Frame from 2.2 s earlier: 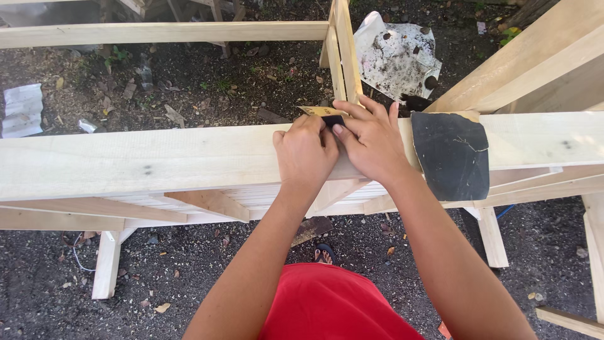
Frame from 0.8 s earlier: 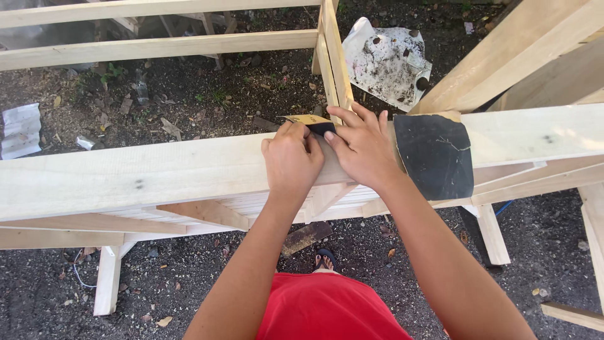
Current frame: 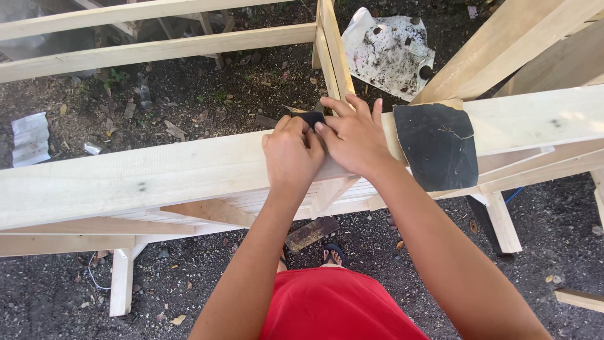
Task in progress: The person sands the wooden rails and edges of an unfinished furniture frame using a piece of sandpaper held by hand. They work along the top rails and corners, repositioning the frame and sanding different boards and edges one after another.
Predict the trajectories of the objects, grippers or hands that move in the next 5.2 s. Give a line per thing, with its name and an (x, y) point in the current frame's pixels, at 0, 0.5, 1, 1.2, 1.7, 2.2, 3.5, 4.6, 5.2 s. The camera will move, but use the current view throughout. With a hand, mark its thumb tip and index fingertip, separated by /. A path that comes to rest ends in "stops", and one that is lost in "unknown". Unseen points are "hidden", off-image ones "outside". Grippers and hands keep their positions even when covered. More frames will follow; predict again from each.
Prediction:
small black and yellow sandpaper strip: (307, 117) (306, 115) (322, 84) (316, 88) (319, 86) (317, 108) (322, 115) (329, 120) (326, 121)
left hand: (311, 132)/(306, 137) (308, 133)/(305, 139) (302, 133)/(300, 131) (298, 125)/(299, 126) (306, 126)/(291, 123) (311, 122)/(306, 123) (319, 134)/(320, 136) (324, 133)/(323, 133) (319, 133)/(317, 135)
right hand: (324, 130)/(323, 133) (319, 125)/(322, 129) (346, 98)/(339, 99) (337, 99)/(334, 104) (339, 98)/(334, 94) (332, 109)/(331, 108) (335, 128)/(335, 138) (337, 129)/(337, 134) (338, 132)/(335, 132)

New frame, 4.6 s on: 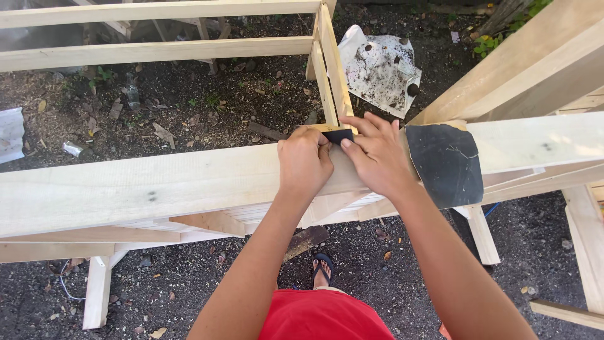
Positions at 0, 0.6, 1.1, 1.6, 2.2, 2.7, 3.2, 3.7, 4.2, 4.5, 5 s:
small black and yellow sandpaper strip: (330, 132) (328, 133) (321, 131) (323, 132) (318, 130) (341, 102) (356, 103) (340, 105) (524, 141) (501, 134) (516, 144)
large black sandpaper sheet: (445, 163) (445, 163) (445, 163) (445, 163) (445, 163) (445, 163) (445, 163) (445, 163) (445, 163) (434, 164) (476, 159)
left hand: (325, 145)/(324, 145) (320, 144)/(318, 146) (312, 144)/(311, 146) (312, 146)/(311, 145) (307, 146)/(309, 145) (301, 143)/(301, 141) (360, 178)/(354, 143) (295, 160)/(260, 135) (282, 119)/(242, 81) (366, 199)/(401, 161) (387, 143)/(388, 136)
right hand: (338, 142)/(337, 146) (339, 145)/(335, 144) (331, 144)/(332, 149) (331, 147)/(335, 154) (326, 146)/(324, 151) (354, 120)/(350, 132) (368, 117)/(363, 121) (364, 110)/(356, 130) (512, 160)/(522, 145) (472, 151)/(487, 134) (446, 161)/(438, 127)

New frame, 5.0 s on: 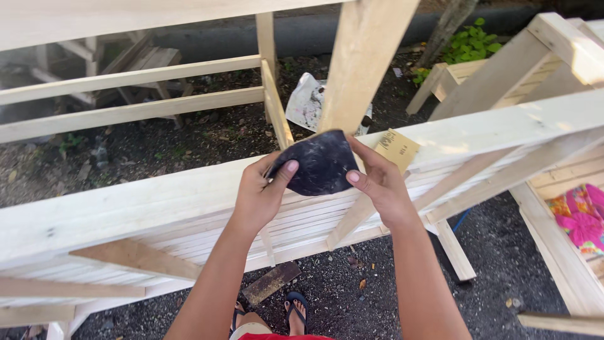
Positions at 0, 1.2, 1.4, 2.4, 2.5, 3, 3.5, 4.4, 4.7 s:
large black sandpaper sheet: (316, 164) (47, 208) (267, 161) outside outside outside outside (281, 157) outside
left hand: (297, 166)/(302, 160) outside (25, 223)/(9, 202) outside/(16, 208) outside/(10, 210) outside/(4, 217) outside/(0, 221) outside/(3, 218) outside
right hand: (350, 175)/(345, 146) (158, 206)/(120, 201) (272, 165)/(278, 143) (104, 271)/(73, 246) (119, 259)/(78, 239) (137, 267)/(94, 247) (132, 269)/(101, 246) (300, 168)/(303, 150) (105, 263)/(85, 240)

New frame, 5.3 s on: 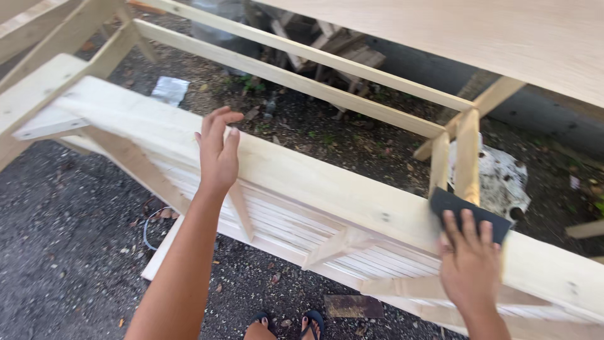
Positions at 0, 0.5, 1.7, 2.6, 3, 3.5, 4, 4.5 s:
large black sandpaper sheet: (469, 216) (242, 137) (253, 132) (235, 138) (232, 140) (233, 146) (265, 161) (274, 149)
left hand: (234, 132)/(239, 122) (136, 175)/(128, 157) (163, 119)/(155, 98) (201, 129)/(203, 126) (200, 130)/(202, 125) (195, 128)/(199, 125) stops
right hand: (443, 242)/(450, 215) (233, 156)/(223, 130) (241, 142)/(237, 123) (237, 155)/(243, 139) (237, 158)/(242, 136) (238, 158)/(241, 131) (257, 172)/(255, 137) (272, 158)/(284, 156)

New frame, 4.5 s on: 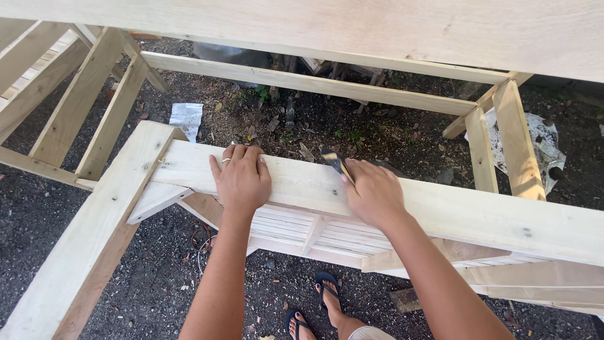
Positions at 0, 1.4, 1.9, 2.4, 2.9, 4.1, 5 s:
large black sandpaper sheet: (342, 167) (304, 175) (356, 170) (351, 167) (287, 173) (195, 140) (195, 148)
left hand: (260, 159)/(259, 153) (251, 158)/(255, 150) (237, 170)/(222, 147) (237, 171)/(222, 150) (159, 191)/(117, 176) (181, 180)/(172, 181) (139, 215)/(124, 202)
right hand: (345, 178)/(350, 171) (299, 204)/(295, 164) (345, 192)/(346, 162) (344, 190)/(345, 162) (288, 199)/(273, 165) (207, 150)/(206, 148) (201, 172)/(183, 151)

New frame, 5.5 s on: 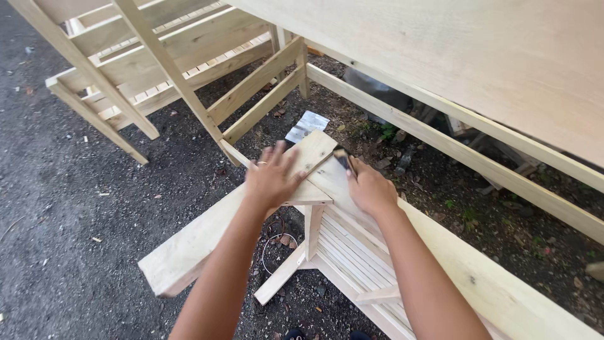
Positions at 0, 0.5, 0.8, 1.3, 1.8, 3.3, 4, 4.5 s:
large black sandpaper sheet: (345, 161) (363, 170) (371, 183) (382, 177) (358, 171) (366, 165) (360, 166) (375, 188)
left hand: (302, 173)/(295, 150) (335, 166)/(312, 137) (328, 159)/(311, 138) (331, 163)/(314, 140) stops
right hand: (352, 174)/(352, 162) (360, 177)/(369, 163) (358, 189)/(363, 167) (385, 192)/(388, 197) (351, 170)/(359, 175) (358, 170)/(364, 170) (361, 175)/(358, 165) (353, 177)/(355, 162)

